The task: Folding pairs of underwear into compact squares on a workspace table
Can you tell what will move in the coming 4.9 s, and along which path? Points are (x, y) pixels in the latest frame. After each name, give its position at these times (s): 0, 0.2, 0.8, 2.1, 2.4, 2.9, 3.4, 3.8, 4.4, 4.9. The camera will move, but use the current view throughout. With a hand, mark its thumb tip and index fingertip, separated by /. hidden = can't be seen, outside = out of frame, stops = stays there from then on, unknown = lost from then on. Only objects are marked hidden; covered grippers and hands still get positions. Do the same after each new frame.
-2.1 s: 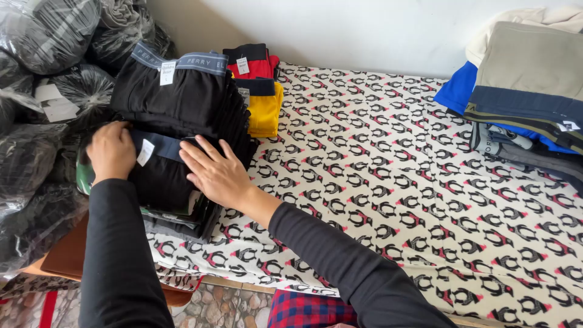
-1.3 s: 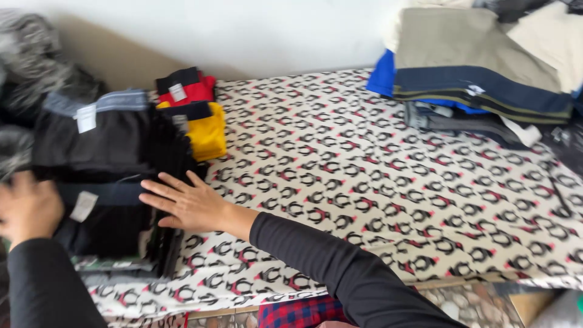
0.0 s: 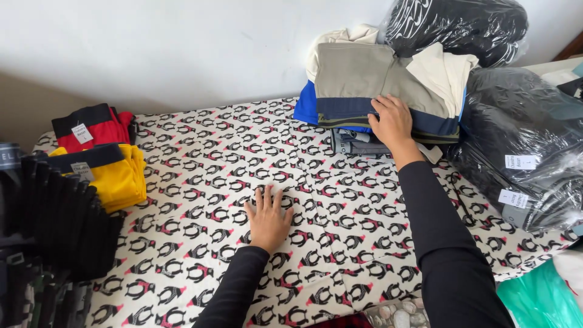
khaki boxer briefs with navy waistband: (375, 84) (374, 84) (371, 98) (231, 223) (216, 233) (178, 272) (207, 215) (207, 200) (237, 210) (243, 219)
left hand: (292, 207)/(281, 191) (291, 208)/(280, 192) (289, 207)/(279, 194) (176, 163)/(186, 162) (150, 174)/(161, 174) (86, 206)/(72, 231) (104, 160)/(103, 167) (157, 221)/(166, 211) (193, 272)/(202, 261) (190, 286)/(197, 271)
right hand: (370, 115)/(373, 101) (370, 110)/(370, 102) (366, 113)/(366, 109) (283, 154)/(278, 155) (303, 197)/(285, 165) (330, 198)/(306, 163) (302, 124)/(309, 114) (319, 176)/(305, 173) (326, 228)/(319, 226) (327, 244)/(327, 238)

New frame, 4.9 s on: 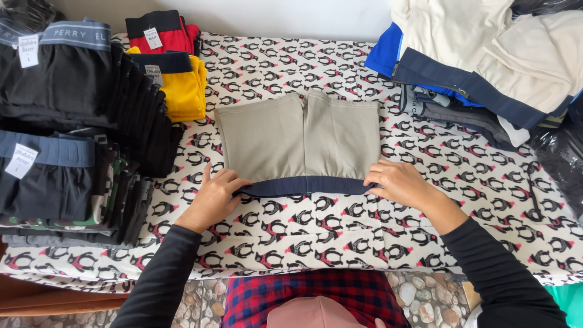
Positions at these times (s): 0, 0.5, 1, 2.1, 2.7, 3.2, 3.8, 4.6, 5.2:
khaki boxer briefs with navy waistband: (302, 144) (301, 157) (300, 157) (302, 159) (300, 159) (296, 159) (297, 155) (301, 159) (307, 159)
left hand: (238, 197)/(246, 185) (264, 220)/(245, 203) (231, 133)/(214, 135) (315, 157)/(303, 134) (268, 141)/(248, 127) (268, 140)/(246, 128) (327, 184)/(323, 166) (380, 222)/(370, 195) (382, 209)/(379, 205)
right hand: (371, 191)/(372, 186) (372, 214)/(372, 207) (371, 115)/(379, 112) (322, 140)/(324, 124) (340, 129)/(348, 113) (301, 130)/(302, 113) (334, 140)/(333, 122) (370, 118)/(378, 112) (354, 123)/(352, 114)

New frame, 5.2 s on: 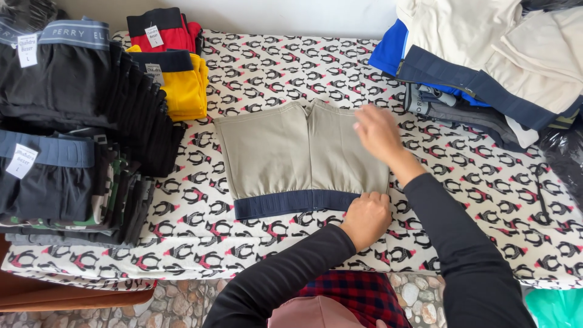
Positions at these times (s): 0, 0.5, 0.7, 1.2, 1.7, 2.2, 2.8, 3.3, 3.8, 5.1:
khaki boxer briefs with navy waistband: (308, 159) (307, 158) (306, 158) (286, 160) (283, 158) (286, 160) (284, 161) (287, 159) stops
left hand: (383, 211)/(380, 207) (383, 213)/(379, 206) (383, 205)/(379, 198) (337, 194)/(336, 189) (326, 194)/(328, 192) (350, 195)/(343, 180) (361, 208)/(345, 177) (364, 205)/(350, 178) (362, 204)/(348, 177) (353, 196)/(352, 181)
right hand: (357, 123)/(354, 113) (380, 123)/(387, 112) (381, 124)/(389, 121) (332, 102)/(339, 92) (312, 108)/(320, 100) (321, 130)/(317, 124) (311, 125)/(316, 110) (328, 111)/(333, 107) (325, 111)/(326, 102) (315, 111)/(329, 106)

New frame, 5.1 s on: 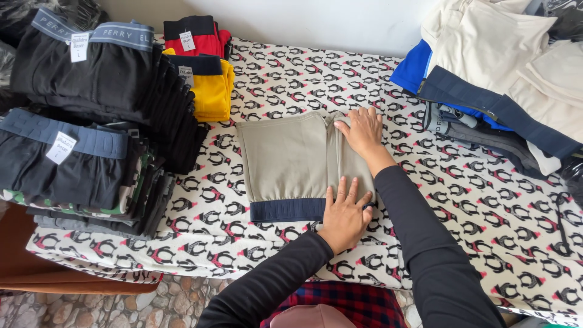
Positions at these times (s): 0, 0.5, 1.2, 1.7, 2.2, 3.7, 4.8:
khaki boxer briefs with navy waistband: (308, 167) (317, 169) (320, 172) (320, 172) (321, 171) (332, 168) (339, 168)
left hand: (370, 209)/(370, 194) (391, 221)/(379, 198) (316, 200)/(296, 178) (318, 201)/(295, 177) (280, 198)/(269, 180) (332, 219)/(317, 204) (340, 210)/(360, 194)
right hand: (336, 123)/(351, 119) (350, 126)/(361, 115) (299, 161)/(292, 142) (271, 152)/(264, 135) (255, 137)/(248, 124) (321, 129)/(318, 112) (359, 134)/(355, 123)

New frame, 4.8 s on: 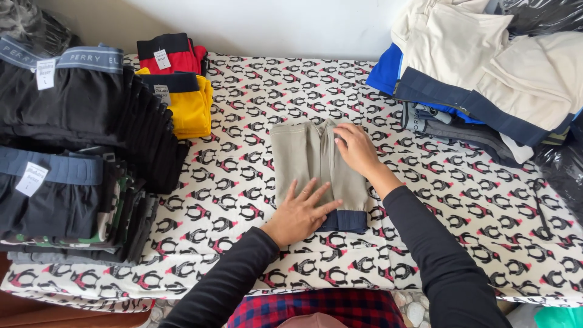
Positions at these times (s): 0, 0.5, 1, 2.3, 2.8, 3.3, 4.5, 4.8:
left hand: (325, 218)/(343, 201) (329, 224)/(342, 209) (329, 223)/(340, 209) (328, 223)/(342, 206) (330, 223)/(342, 210) (330, 225)/(340, 213) (325, 219)/(326, 214) (325, 218)/(334, 191)
right hand: (337, 140)/(333, 130) (333, 143)/(331, 132) (341, 192)/(345, 194) (348, 223)/(353, 218) (353, 229)/(358, 217) (362, 230)/(355, 221) (340, 224)/(344, 215) (337, 223)/(330, 198)

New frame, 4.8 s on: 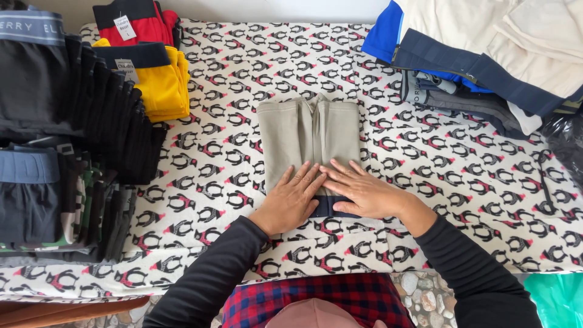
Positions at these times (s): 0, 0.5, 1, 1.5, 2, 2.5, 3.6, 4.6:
left hand: (316, 203)/(325, 175) (305, 178)/(295, 146) (303, 160)/(293, 124) (299, 189)/(297, 158) (297, 197)/(299, 168) (297, 196)/(300, 166) (281, 235)/(299, 190) (285, 200)/(283, 199)
right hand: (329, 209)/(321, 182) (329, 190)/(323, 153) (320, 141)/(325, 117) (318, 161)/(316, 133) (312, 175)/(311, 146) (312, 180)/(308, 151) (337, 201)/(322, 179) (325, 197)/(331, 196)

